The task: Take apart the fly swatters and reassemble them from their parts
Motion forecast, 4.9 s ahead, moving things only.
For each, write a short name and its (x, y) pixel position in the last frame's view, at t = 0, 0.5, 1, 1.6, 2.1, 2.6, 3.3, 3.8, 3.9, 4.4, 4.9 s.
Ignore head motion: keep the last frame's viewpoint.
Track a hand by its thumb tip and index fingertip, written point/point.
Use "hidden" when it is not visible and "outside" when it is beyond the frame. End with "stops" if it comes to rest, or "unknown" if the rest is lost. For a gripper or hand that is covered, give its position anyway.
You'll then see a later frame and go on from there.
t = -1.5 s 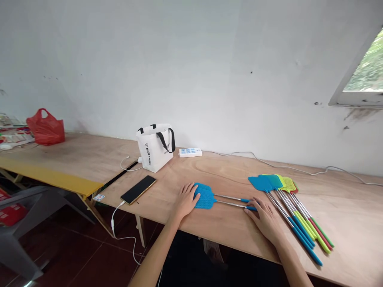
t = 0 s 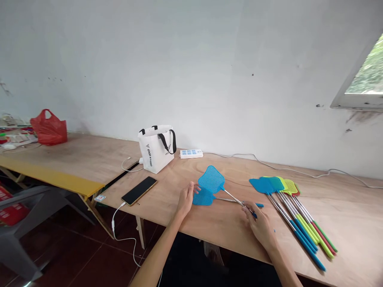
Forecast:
blue telescopic fly swatter: (233, 198) (220, 204) (212, 195) (207, 191) (221, 200) (221, 203) (218, 205) (210, 197) (210, 197) (203, 193) (205, 197)
left hand: (191, 182)/(201, 189) (217, 194)/(223, 205) (197, 180)/(203, 190) (183, 175)/(189, 184) (212, 189)/(221, 194) (224, 196)/(231, 206) (222, 198)/(228, 211) (201, 182)/(203, 193) (194, 177)/(197, 188) (162, 166)/(167, 175) (154, 171)/(163, 174)
right hand: (244, 207)/(241, 206) (231, 213)/(227, 210) (238, 210)/(235, 211) (248, 210)/(243, 209) (239, 211)/(235, 213) (230, 211)/(226, 212) (226, 213)/(222, 214) (226, 214)/(227, 221) (231, 214)/(231, 218) (253, 218)/(248, 216) (250, 216)/(249, 222)

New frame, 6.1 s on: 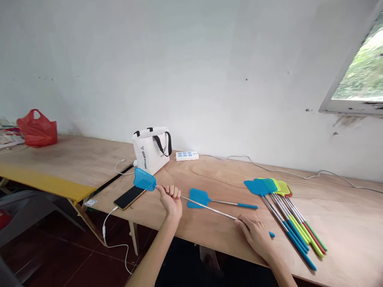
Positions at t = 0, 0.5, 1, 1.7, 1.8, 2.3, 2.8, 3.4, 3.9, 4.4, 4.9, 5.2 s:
blue telescopic fly swatter: (201, 205) (200, 209) (202, 217) (211, 208) (211, 206) (210, 198) (217, 201) (215, 209) stops
left hand: (155, 184)/(168, 194) (178, 192)/(188, 205) (184, 198)/(194, 211) (205, 198)/(209, 205) (202, 195)/(206, 203) (167, 173)/(171, 182) (187, 184)/(195, 189) (220, 206)/(228, 209) (221, 206)/(226, 212) (223, 208)/(225, 212) (222, 207)/(225, 211) (218, 205)/(225, 211)
right hand: (238, 220)/(239, 228) (213, 219)/(215, 223) (209, 223)/(211, 225) (222, 218)/(224, 217) (227, 217)/(227, 217) (260, 216)/(260, 224) (249, 216)/(247, 219) (225, 216)/(221, 214) stops

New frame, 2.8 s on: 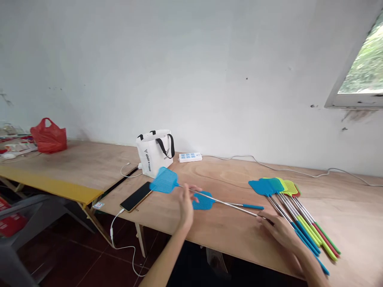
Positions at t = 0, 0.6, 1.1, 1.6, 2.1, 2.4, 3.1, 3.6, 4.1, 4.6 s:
blue telescopic fly swatter: (221, 202) (220, 210) (220, 210) (220, 211) (220, 211) (219, 210) (225, 212) stops
left hand: (191, 186)/(198, 191) (224, 207)/(233, 210) (226, 207)/(231, 213) (227, 209)/(230, 213) (227, 208)/(230, 213) (222, 206)/(230, 212) (232, 222)/(235, 215) (232, 226)/(231, 210) (233, 227)/(234, 212) (230, 226)/(233, 220)
right hand: (255, 217)/(253, 220) (230, 217)/(226, 215) (229, 217)/(225, 215) (229, 218)/(224, 211) (230, 218)/(225, 212) (228, 217)/(224, 214) (235, 217)/(228, 213) (234, 216)/(230, 216) (235, 216)/(227, 211) (235, 216)/(227, 212)

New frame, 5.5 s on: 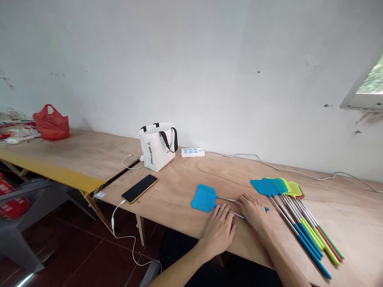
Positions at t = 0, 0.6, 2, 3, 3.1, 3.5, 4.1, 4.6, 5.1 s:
blue telescopic fly swatter: (231, 201) (237, 204) (218, 201) (220, 196) (220, 197) (228, 208) (221, 207) stops
left hand: (236, 227)/(236, 218) (238, 226)/(236, 212) (206, 187)/(213, 195) (170, 174)/(177, 181) (168, 174)/(176, 182) (223, 199)/(231, 207) (225, 203)/(229, 208) (221, 200)/(229, 208) (221, 201)/(228, 209)
right hand: (239, 201)/(238, 205) (245, 209)/(241, 211) (235, 212)/(232, 215) (269, 214)/(267, 217) (269, 214)/(267, 216) (238, 213)/(232, 213) (228, 213)/(224, 210) stops

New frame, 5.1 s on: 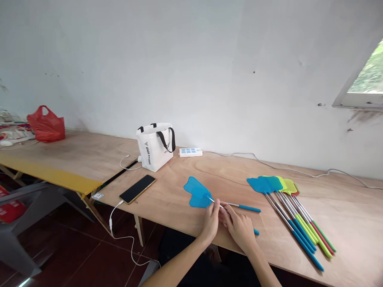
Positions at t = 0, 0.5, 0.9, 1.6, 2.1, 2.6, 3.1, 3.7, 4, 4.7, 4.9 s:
blue telescopic fly swatter: (218, 205) (218, 205) (218, 204) (217, 206) (197, 193) (196, 194) (194, 196) (190, 197) (192, 196) (211, 215) (211, 212)
left hand: (218, 199)/(226, 207) (220, 200)/(226, 207) (220, 200)/(226, 207) (214, 196)/(220, 207) (154, 165)/(157, 176) (150, 170)/(158, 178) (142, 174)/(155, 178) (131, 175)/(146, 177) (135, 172)/(149, 183) (194, 194)/(201, 209) (199, 193)/(204, 206)
right hand: (223, 211)/(221, 206) (224, 211)/(221, 208) (225, 211)/(221, 208) (226, 212)/(223, 210) (245, 213)/(243, 218) (241, 214)/(240, 218) (240, 213)/(240, 217) (238, 214)/(237, 218) (239, 213)/(238, 217) (216, 216)/(217, 221) (218, 216)/(218, 219)

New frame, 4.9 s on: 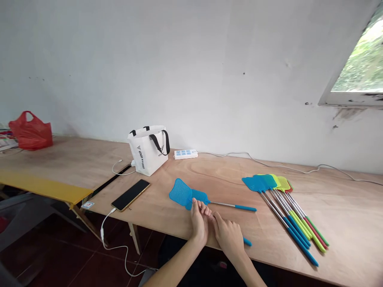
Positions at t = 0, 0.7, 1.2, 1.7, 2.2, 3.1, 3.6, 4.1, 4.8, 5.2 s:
blue telescopic fly swatter: (208, 214) (212, 209) (213, 211) (215, 207) (204, 200) (194, 206) (197, 207) (201, 201) (211, 207) (208, 201)
left hand: (194, 196)/(200, 208) (212, 201)/(219, 215) (212, 200)/(211, 222) (209, 197)/(207, 217) (197, 185)/(203, 196) (183, 188)/(190, 211) (187, 186)/(187, 206) (186, 182)/(195, 193) (211, 196)/(223, 212) (191, 183)/(205, 200)
right hand: (214, 218)/(215, 221) (220, 216)/(221, 220) (222, 219)/(223, 223) (232, 211)/(233, 218) (231, 212)/(231, 221) (212, 219)/(217, 229) (213, 216)/(216, 223) (224, 212)/(226, 220) (221, 213)/(217, 213) (232, 209)/(234, 216)

